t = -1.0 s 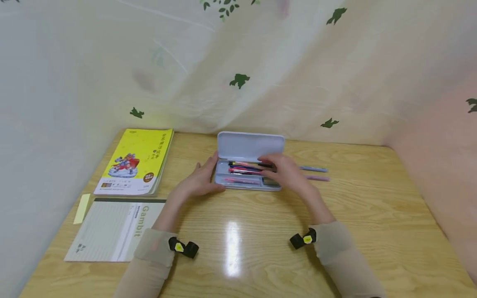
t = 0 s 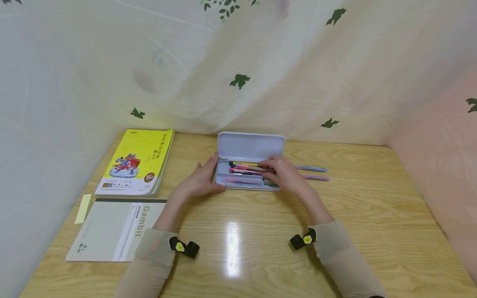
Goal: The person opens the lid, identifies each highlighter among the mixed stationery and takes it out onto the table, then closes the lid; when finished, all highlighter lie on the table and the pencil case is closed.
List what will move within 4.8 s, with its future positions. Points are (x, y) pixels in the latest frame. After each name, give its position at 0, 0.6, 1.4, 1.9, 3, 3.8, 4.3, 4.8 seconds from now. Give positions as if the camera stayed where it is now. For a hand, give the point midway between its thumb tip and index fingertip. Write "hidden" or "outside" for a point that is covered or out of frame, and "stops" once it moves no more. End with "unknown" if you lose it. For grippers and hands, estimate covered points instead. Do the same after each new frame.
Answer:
orange highlighter: (254, 168) (254, 168) (255, 167) (271, 165) (310, 179) (309, 184) stops
right hand: (260, 171) (261, 171) (262, 170) (273, 166) (321, 181) (319, 184) stops

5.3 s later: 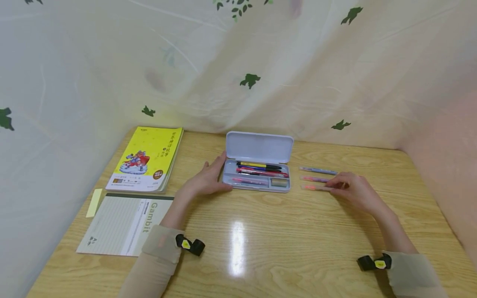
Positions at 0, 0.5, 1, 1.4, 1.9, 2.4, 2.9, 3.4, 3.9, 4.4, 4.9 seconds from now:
right hand: (329, 189) (329, 189) (328, 189) (329, 177) (297, 161) (265, 164) (255, 178) (254, 183) stops

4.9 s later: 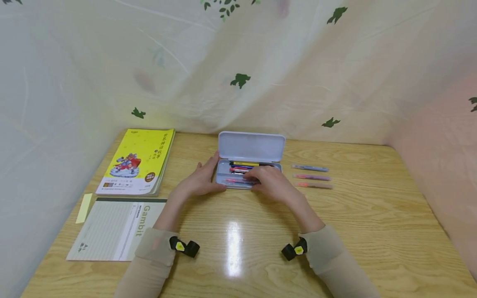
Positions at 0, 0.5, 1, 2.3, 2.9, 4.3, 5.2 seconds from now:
pink and purple highlighter: (241, 180) (241, 181) (242, 181) (242, 181) (262, 175) (311, 192) (311, 194)
right hand: (248, 183) (247, 184) (247, 183) (248, 184) (272, 177) (323, 192) (322, 194)

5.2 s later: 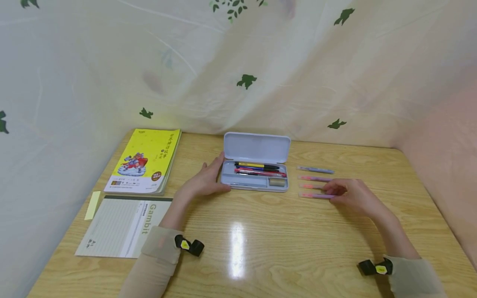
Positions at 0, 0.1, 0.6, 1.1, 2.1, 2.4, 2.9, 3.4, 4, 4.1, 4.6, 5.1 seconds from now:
right hand: (327, 196) (327, 195) (326, 196) (327, 194) (265, 168) (252, 171) (249, 182) stops

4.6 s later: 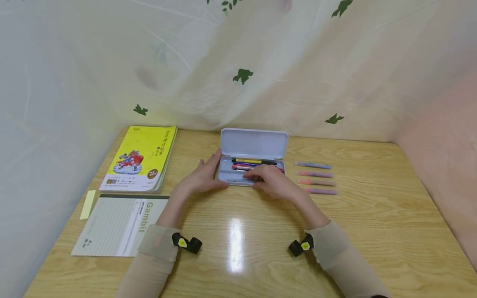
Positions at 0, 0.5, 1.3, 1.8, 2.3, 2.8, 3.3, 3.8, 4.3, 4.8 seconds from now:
blue highlighter: (244, 180) (245, 180) (245, 180) (255, 176) (301, 183) (316, 193) (316, 196) stops
right hand: (249, 181) (249, 181) (250, 181) (262, 175) (307, 182) (325, 191) (324, 195) (325, 198) stops

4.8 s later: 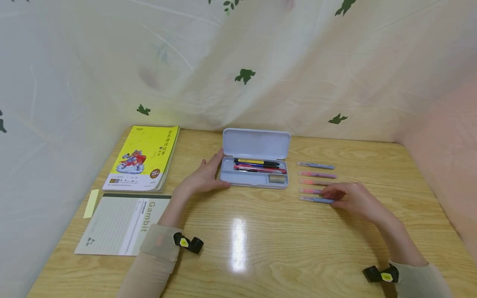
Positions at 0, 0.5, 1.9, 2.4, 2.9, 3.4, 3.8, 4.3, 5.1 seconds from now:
light blue pencil case with hinged lid: (256, 159) (256, 159) (256, 159) (255, 159) (255, 160) (255, 162) (254, 166) (255, 170) (254, 172)
right hand: (327, 200) (326, 192) (290, 127) (288, 132) (286, 136) (281, 143) (278, 150) (272, 163) (267, 177)

